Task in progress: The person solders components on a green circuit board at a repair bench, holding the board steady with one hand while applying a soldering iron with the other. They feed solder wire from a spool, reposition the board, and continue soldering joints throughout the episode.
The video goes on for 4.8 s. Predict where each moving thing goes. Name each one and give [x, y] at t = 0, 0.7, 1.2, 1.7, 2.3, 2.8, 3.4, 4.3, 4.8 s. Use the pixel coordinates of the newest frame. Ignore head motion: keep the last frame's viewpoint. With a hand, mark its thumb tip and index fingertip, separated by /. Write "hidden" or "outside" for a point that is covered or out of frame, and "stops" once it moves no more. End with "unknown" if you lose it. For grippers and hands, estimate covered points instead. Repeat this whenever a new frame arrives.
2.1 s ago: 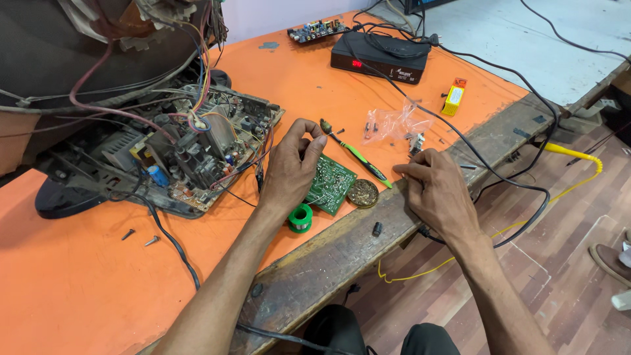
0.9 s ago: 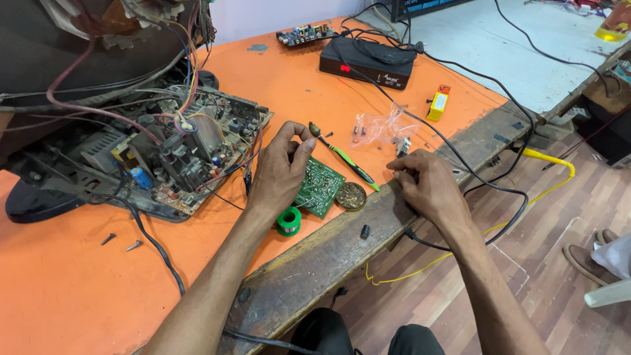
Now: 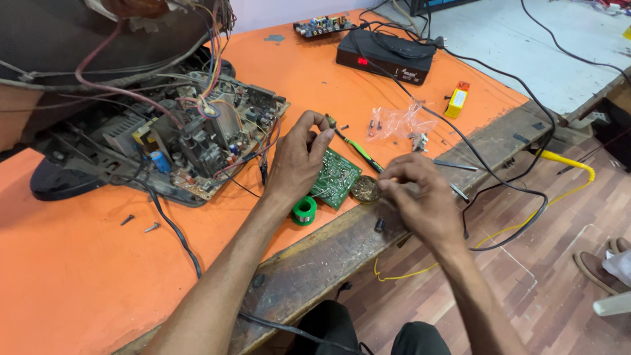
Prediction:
right hand: [384, 182]/[385, 179] [353, 194]/[353, 187] [350, 194]/[351, 185] [351, 191]/[352, 185] [371, 196]/[362, 182] [360, 207]/[349, 194] stops

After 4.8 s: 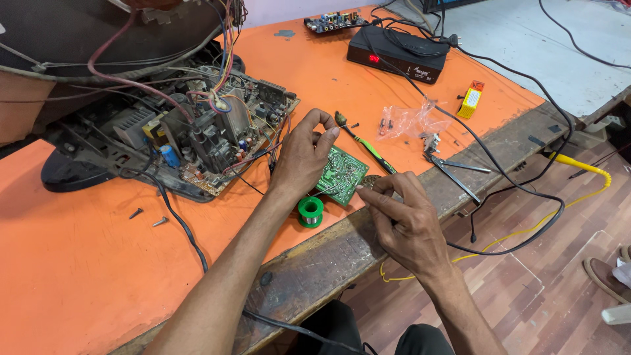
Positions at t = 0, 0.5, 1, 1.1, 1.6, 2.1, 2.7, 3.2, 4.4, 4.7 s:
green solder wire spool: [311, 212] [311, 212] [311, 212] [311, 212] [311, 212] [311, 212] [311, 212] [311, 212] [330, 225] [336, 227]
right hand: [370, 205]/[360, 190] [384, 204]/[372, 187] [372, 210]/[359, 191] [371, 209]/[359, 190] [377, 205]/[364, 190] [372, 209]/[357, 190] [373, 211]/[356, 191] [373, 208]/[361, 192] [335, 239]/[338, 226] [343, 241]/[351, 229]

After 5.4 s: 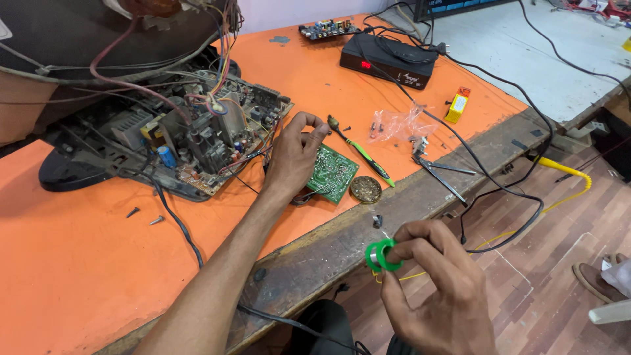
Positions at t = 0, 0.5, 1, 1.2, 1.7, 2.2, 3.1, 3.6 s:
green solder wire spool: [382, 256] [410, 211] [382, 204] stops
yellow soldering iron: [548, 163] [548, 163] [548, 163] [548, 163] [548, 163] [549, 161] outside [619, 300]
green circuit board: [331, 174] [329, 175] [327, 175] [325, 175] [317, 177] [318, 181] [318, 176] [319, 175]
left hand: [327, 126]/[319, 131] [326, 126]/[319, 132] [325, 126]/[318, 133] [324, 127]/[317, 136] [315, 133]/[312, 139] [313, 135]/[311, 143] [318, 129]/[314, 138] [318, 128]/[315, 138]
right hand: [388, 272]/[397, 257] [406, 219]/[418, 209] [382, 215]/[389, 201] [418, 214]/[422, 206] [579, 158]/[566, 161] [583, 144]/[562, 148] outside outside

